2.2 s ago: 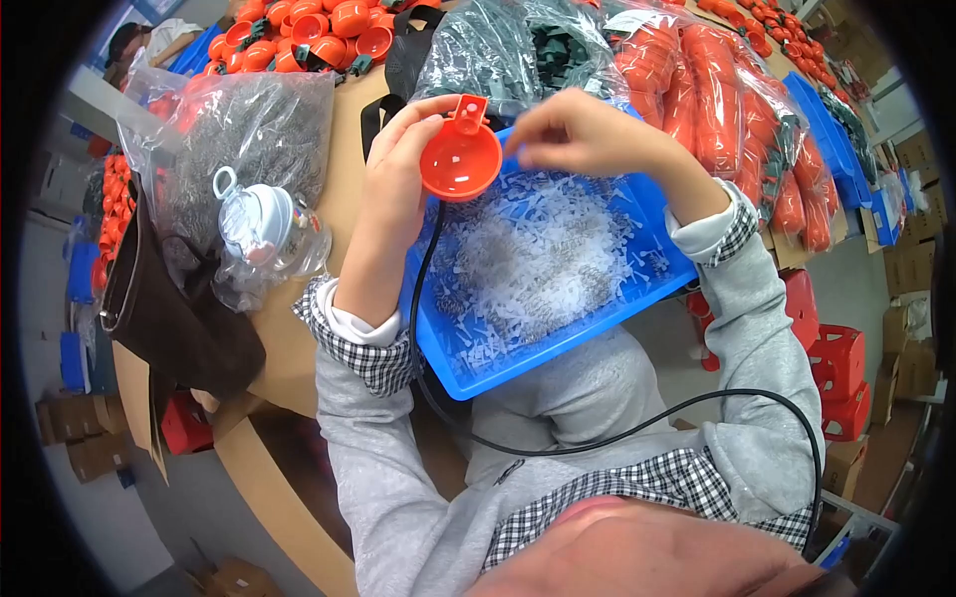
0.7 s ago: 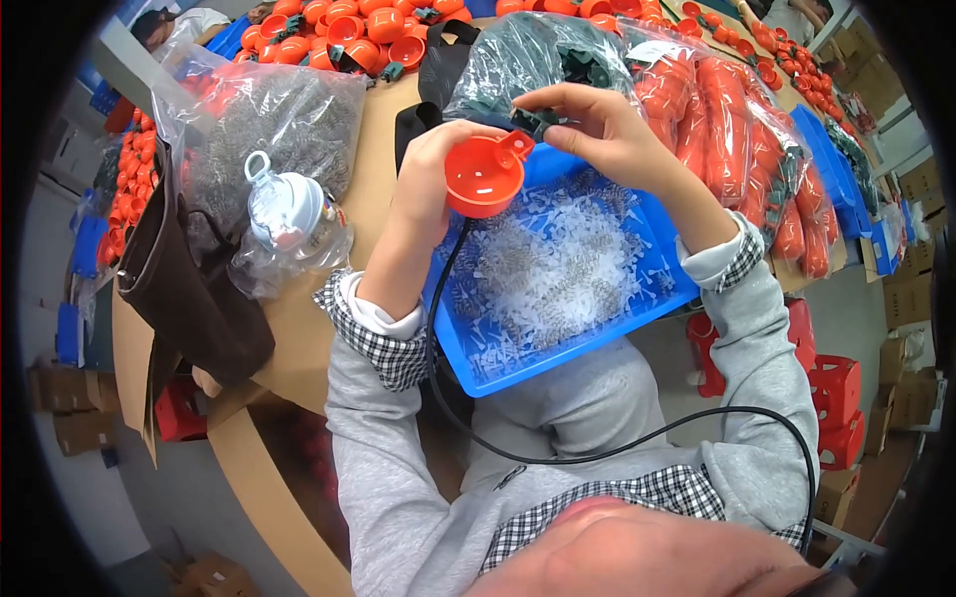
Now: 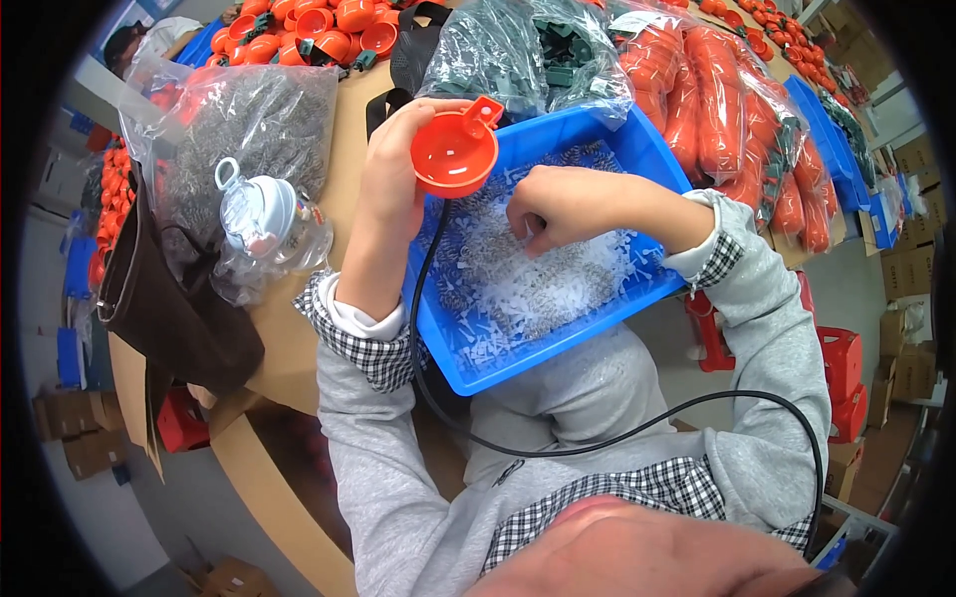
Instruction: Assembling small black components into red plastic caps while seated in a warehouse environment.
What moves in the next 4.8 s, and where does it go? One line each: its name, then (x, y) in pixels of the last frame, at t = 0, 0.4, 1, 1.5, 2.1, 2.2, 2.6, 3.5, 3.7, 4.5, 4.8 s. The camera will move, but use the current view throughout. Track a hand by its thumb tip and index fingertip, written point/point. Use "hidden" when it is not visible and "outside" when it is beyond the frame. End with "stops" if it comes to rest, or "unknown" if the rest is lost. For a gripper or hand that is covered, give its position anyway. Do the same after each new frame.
red plastic cap: (454, 152) (460, 154) (471, 163) (462, 158) (484, 151) (482, 149) (478, 151) (469, 159) (458, 161) (471, 150) (449, 130)
dark green plastic clip: (533, 225) (545, 186) (567, 107) (553, 135) (554, 110) (546, 105) (531, 74) (519, 127) (515, 135) (526, 126) (521, 126)
left hand: (420, 104)/(462, 105) (429, 105)/(469, 107) (450, 112)/(486, 119) (433, 106)/(474, 102) (478, 114)/(501, 118) (465, 106)/(497, 113) (459, 102)/(494, 111) (436, 107)/(481, 122) (427, 112)/(469, 118) (455, 108)/(480, 109) (502, 136)/(445, 126)
right hand: (539, 248)/(529, 235) (546, 154)/(534, 142) (520, 128)/(512, 115) (530, 101)/(504, 98) (542, 96)/(511, 78) (546, 85)/(511, 71) (533, 101)/(511, 61) (521, 150)/(489, 112) (521, 152)/(482, 121) (517, 153)/(494, 122) (511, 155)/(491, 122)

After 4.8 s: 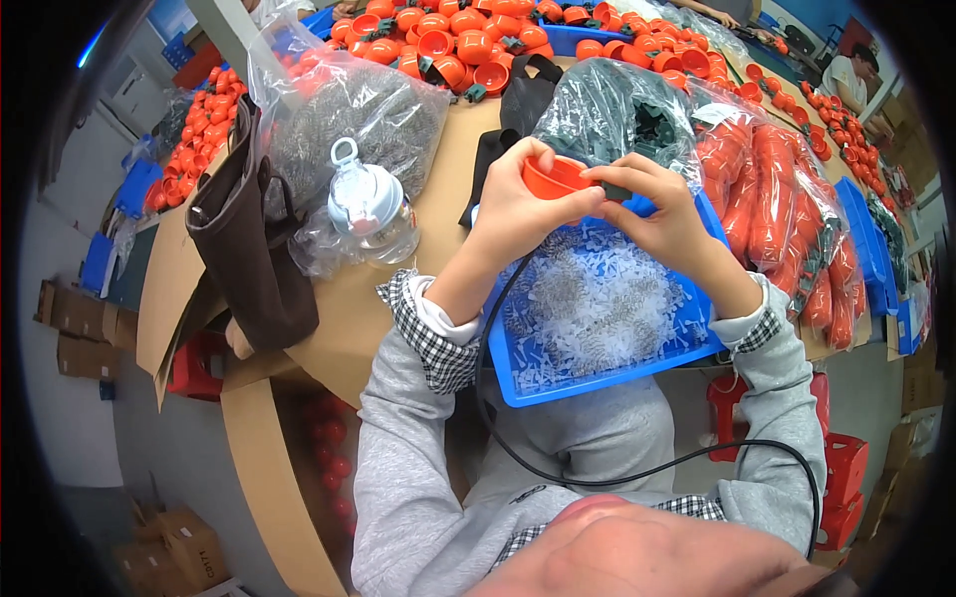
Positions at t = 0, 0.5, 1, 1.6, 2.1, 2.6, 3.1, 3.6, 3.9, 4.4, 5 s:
red plastic cap: (556, 178) (582, 135) hidden hidden hidden hidden hidden hidden hidden hidden hidden
dark green plastic clip: (614, 190) (627, 142) hidden hidden hidden hidden hidden hidden hidden hidden hidden
red plastic cap: hidden hidden hidden hidden hidden hidden (324, 440) (464, 272) (575, 195) (567, 198) (577, 212)
small white plastic pin: hidden hidden (576, 253) hidden hidden hidden hidden (596, 174) (615, 169) (601, 170) hidden
left hand: (599, 193)/(553, 174) (552, 151)/(550, 136) (440, 196)/(449, 190) (365, 469)/(360, 471) (380, 394)/(364, 391) (378, 411)/(368, 406) (307, 433)/(316, 423) (438, 224)/(482, 220) (573, 153)/(581, 169) (574, 154)/(587, 161) (591, 171)/(608, 169)
right hand: (599, 211)/(591, 180) (641, 138)/(630, 112) (597, 257)/(590, 248) (612, 255)/(607, 245) (630, 252)/(632, 244) (621, 238)/(615, 229) (590, 240)/(587, 235) (613, 180)/(604, 171) (630, 165)/(620, 161) (611, 169)/(604, 165) (608, 176)/(610, 172)

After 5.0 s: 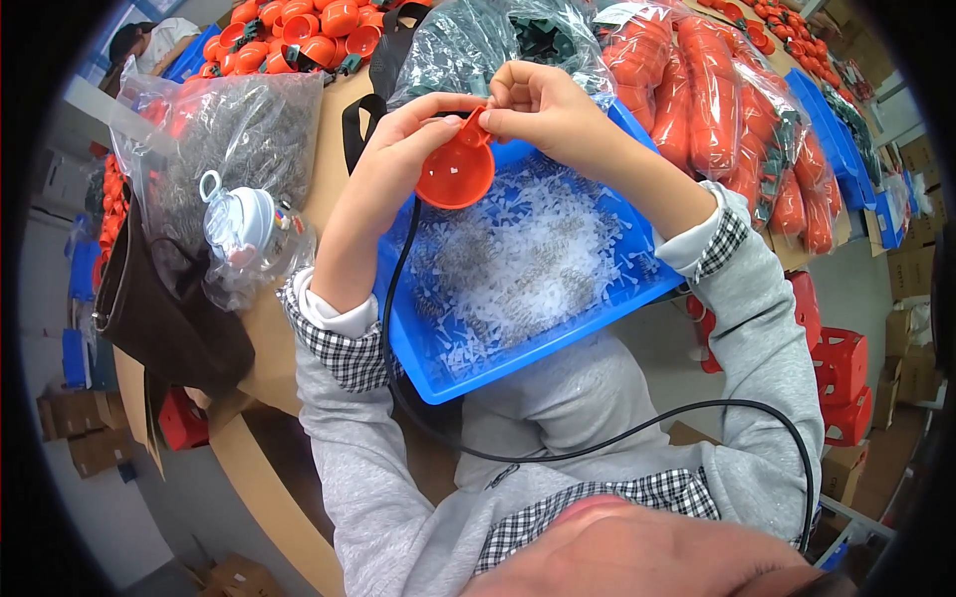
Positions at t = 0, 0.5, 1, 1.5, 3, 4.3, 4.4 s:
red plastic cap: (454, 169) (425, 168) (436, 178) (453, 206) (438, 173) (442, 160) (445, 158)
left hand: (456, 117)/(482, 107) (449, 119)/(458, 119) (458, 125)/(469, 131) (485, 144)/(494, 138) (432, 123)/(465, 118) (418, 105)/(453, 101) (420, 105)/(454, 100)
right hand: (480, 116)/(486, 109) (514, 185)/(501, 181) (496, 167)/(494, 161) (480, 126)/(467, 126) (480, 135)/(482, 118) (522, 80)/(522, 61) (524, 73)/(525, 56)

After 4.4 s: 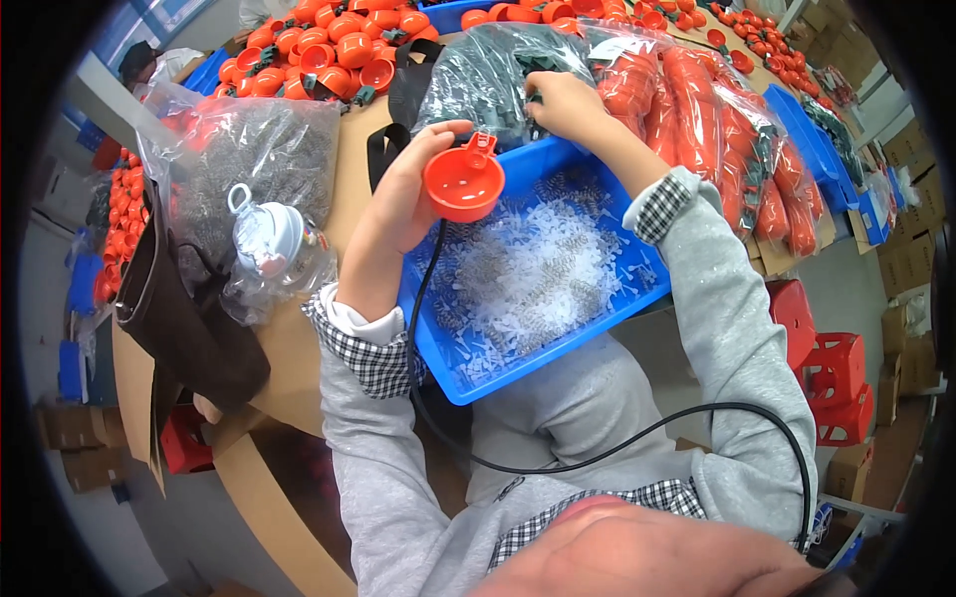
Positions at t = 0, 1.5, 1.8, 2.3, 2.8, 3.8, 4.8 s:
red plastic cap: (465, 181) (445, 167) (443, 168) (443, 168) (443, 168) (435, 170) hidden
dark green plastic clip: (533, 100) (490, 120) (485, 127) (484, 124) (484, 121) (496, 141) hidden
left hand: (445, 131)/(472, 128) (420, 119)/(472, 132) (414, 121)/(465, 132) (412, 122)/(461, 130) (414, 122)/(463, 133) (412, 122)/(458, 135) (342, 153)/(348, 130)
right hand: (529, 104)/(529, 89) (502, 138)/(478, 106) (497, 145)/(470, 114) (495, 141)/(468, 109) (496, 141)/(468, 108) (486, 167)/(462, 140) (554, 49)/(549, 19)

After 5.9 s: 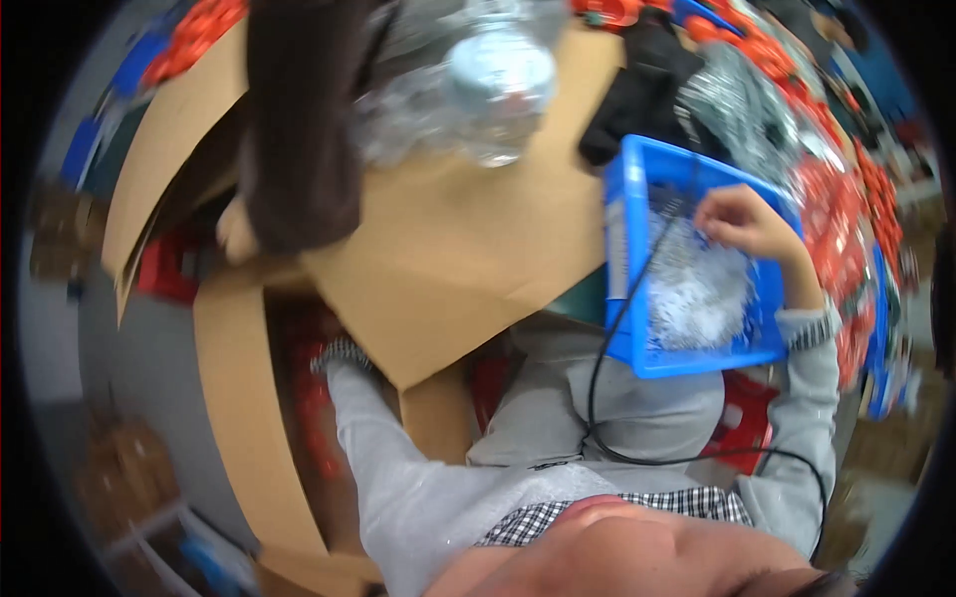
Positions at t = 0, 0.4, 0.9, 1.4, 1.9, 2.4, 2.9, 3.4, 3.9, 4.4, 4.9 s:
red plastic cap: hidden hidden (304, 347) (615, 216) (719, 147) (737, 173) (737, 175) (725, 169) (718, 155) (725, 169) (741, 162)
small white plastic pin: hidden hidden (693, 225) (686, 221) (725, 194) (769, 162) hidden hidden hidden hidden hidden
left hand: (375, 271)/(357, 264) (363, 288)/(366, 278) (286, 355)/(298, 328) (603, 152)/(633, 142) (735, 117)/(732, 132) (759, 144)/(756, 154) (761, 144)/(758, 150) (760, 151)/(754, 141) (758, 131)/(746, 125) (748, 127)/(748, 125) (756, 125)/(762, 136)
right hand: (716, 231)/(713, 230) (718, 242)/(718, 237) (712, 254)/(707, 246) (702, 245)/(697, 237) (759, 229)/(754, 223) (783, 164)/(771, 154) (770, 163)/(762, 155) (766, 173)/(756, 169) (715, 254)/(709, 244) (784, 172)/(790, 161) (802, 151)/(797, 134)

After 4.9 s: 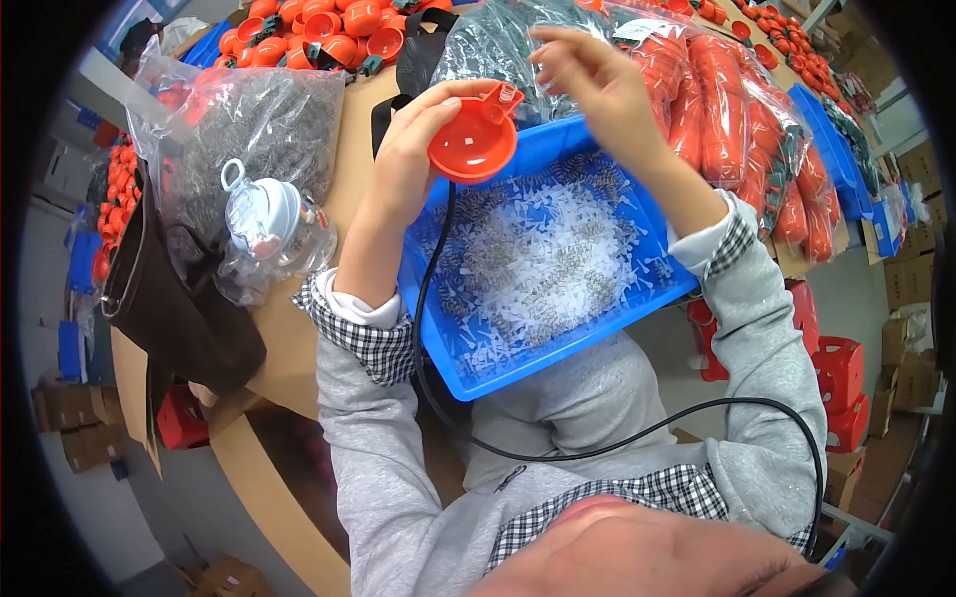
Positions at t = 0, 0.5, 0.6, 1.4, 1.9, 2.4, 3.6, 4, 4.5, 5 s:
red plastic cap: (472, 139) (482, 154) (485, 154) (476, 147) (474, 149) (473, 151) (474, 155) (473, 162) (462, 164) (455, 144)
dark green plastic clip: hidden hidden hidden (546, 65) (582, 195) (577, 130) (527, 113) (519, 128) (519, 135) (523, 140)
left hand: (451, 97)/(490, 89) (470, 107)/(508, 114) (473, 107)/(510, 112) (464, 106)/(503, 112) unknown
right hand: (554, 59)/(536, 48) (541, 68)/(521, 26) (539, 71)/(515, 24) (568, 43)/(552, 39) (584, 222)/(561, 200) (569, 117)/(554, 113) (542, 132)/(508, 96) (532, 142)/(496, 114) (515, 170)/(490, 127) (511, 157)/(490, 123)

